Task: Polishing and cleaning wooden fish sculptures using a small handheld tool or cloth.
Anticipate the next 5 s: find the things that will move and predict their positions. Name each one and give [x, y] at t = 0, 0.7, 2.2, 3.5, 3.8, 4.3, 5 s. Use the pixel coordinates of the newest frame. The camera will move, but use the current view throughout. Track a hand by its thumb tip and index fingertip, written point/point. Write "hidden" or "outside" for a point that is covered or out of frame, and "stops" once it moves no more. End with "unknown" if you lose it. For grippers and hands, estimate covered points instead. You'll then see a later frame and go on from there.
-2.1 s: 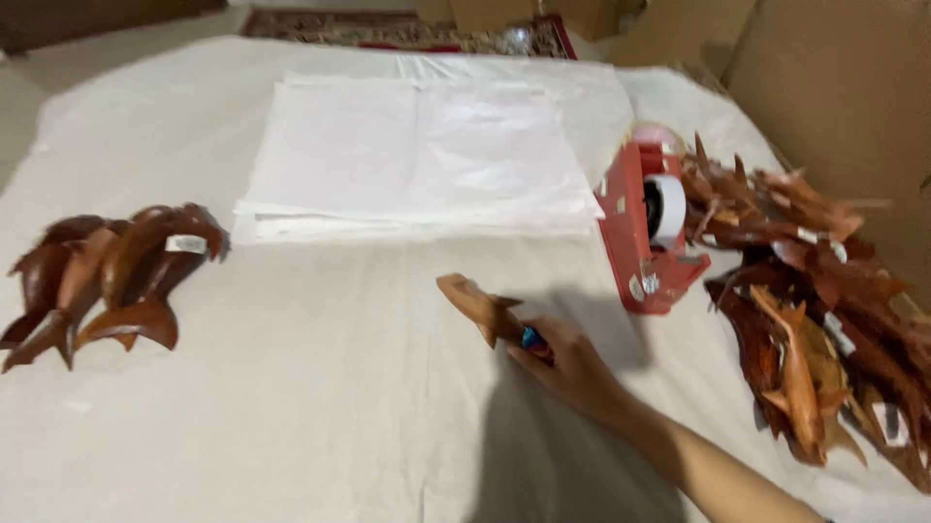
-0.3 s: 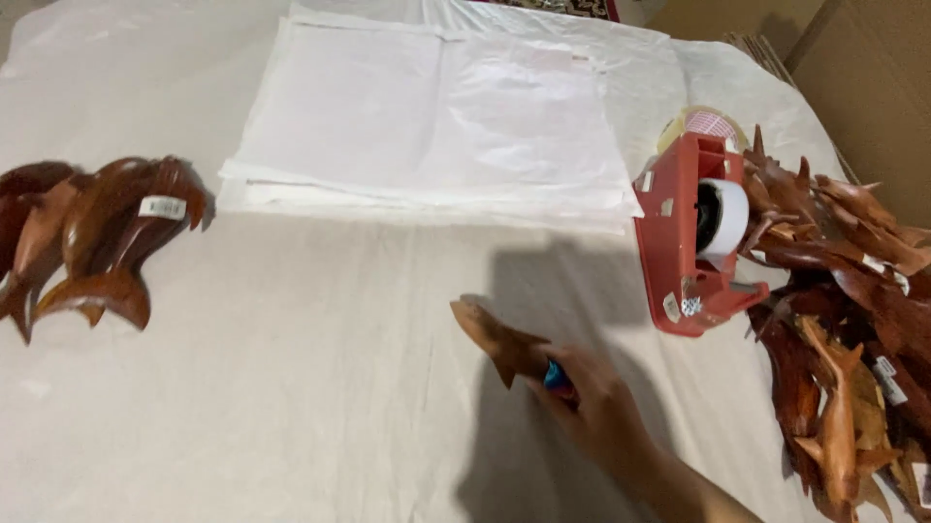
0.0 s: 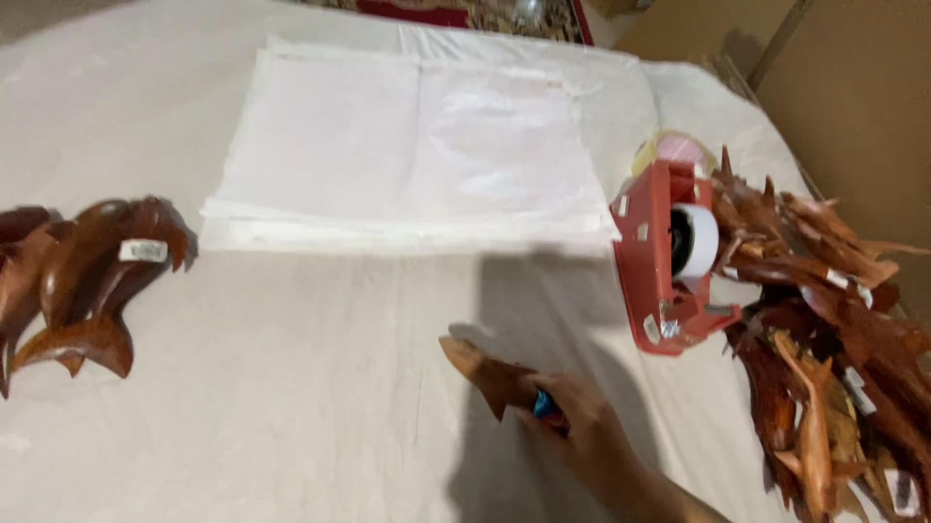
light wooden hammerhead shark sculpture: [509, 386] [529, 372] [537, 359] [499, 323] [506, 360] [489, 334] [488, 371]
small multicolored cloth: [548, 410] [567, 403] [578, 387] [499, 404] [514, 412] [516, 401] [512, 422]
right hand: [520, 412]/[523, 387] [539, 405]/[545, 382] [573, 398]/[563, 357] [494, 421]/[481, 403] [508, 431]/[504, 419] [517, 403]/[503, 394] [508, 415]/[494, 412]

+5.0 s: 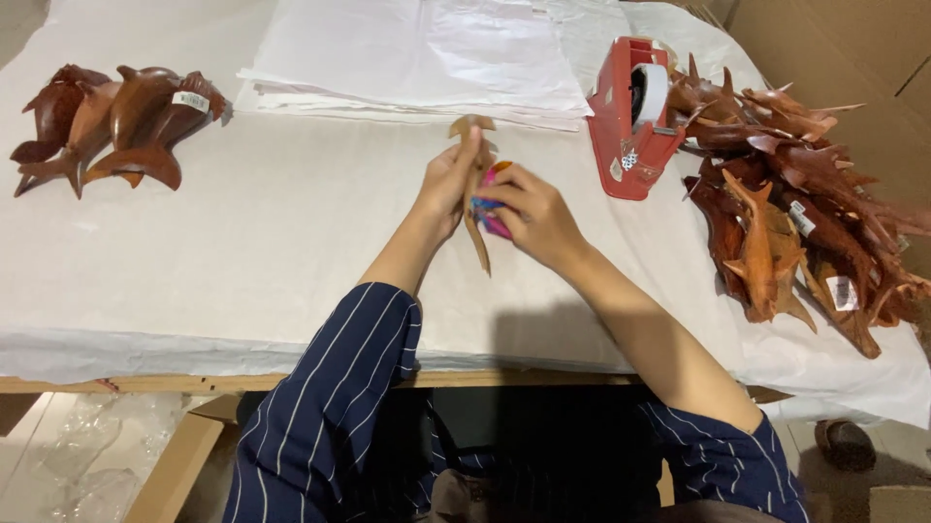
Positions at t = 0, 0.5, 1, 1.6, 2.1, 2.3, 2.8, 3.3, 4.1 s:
light wooden hammerhead shark sculpture: [474, 186] [494, 201] [475, 185] [419, 152] [412, 144] [420, 136] [438, 124] [448, 129] [462, 125]
small multicolored cloth: [492, 203] [514, 160] [496, 171] [487, 232] [473, 199] [501, 191] [576, 135] [479, 148] [509, 154]
left hand: [473, 126]/[486, 150] [483, 128]/[508, 152] [454, 116]/[485, 112] [371, 110]/[415, 108] [361, 107]/[404, 123] [375, 94]/[403, 110] [446, 102]/[406, 107] [453, 101]/[418, 120] [483, 120]/[438, 91]
right hand: [489, 201]/[476, 190] [514, 173]/[500, 150] [493, 186]/[469, 172] [495, 221]/[472, 232] [465, 218]/[452, 195] [491, 192]/[484, 173] [578, 132]/[578, 113] [485, 183]/[469, 170] [520, 166]/[514, 138]

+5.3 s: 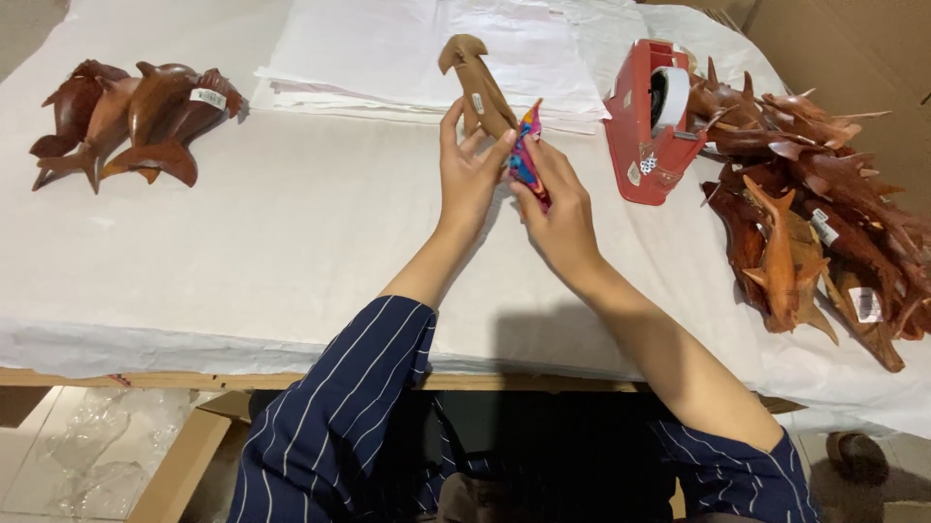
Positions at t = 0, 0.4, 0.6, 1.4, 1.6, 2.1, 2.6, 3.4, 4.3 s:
light wooden hammerhead shark sculpture: [492, 113] [531, 125] [515, 143] [496, 138] [532, 145] [533, 149] [536, 182] [432, 134] [98, 137]
small multicolored cloth: [527, 160] [572, 159] [556, 172] [557, 173] [555, 177] [552, 201] [551, 143] [527, 229] [514, 200]
left hand: [513, 135]/[470, 98] [515, 131]/[487, 100] [519, 131]/[519, 130] [479, 117]/[485, 105] [518, 131]/[524, 115] [519, 132]/[527, 116] [529, 147]/[525, 145] [402, 103]/[409, 111] [131, 150]/[143, 109]
right hand: [520, 182]/[528, 136] [554, 157]/[547, 158] [534, 169]/[542, 178] [559, 149]/[551, 161] [567, 141]/[552, 166] [539, 166]/[541, 195] [547, 166]/[540, 122] [524, 193]/[512, 230] [502, 196]/[508, 210]

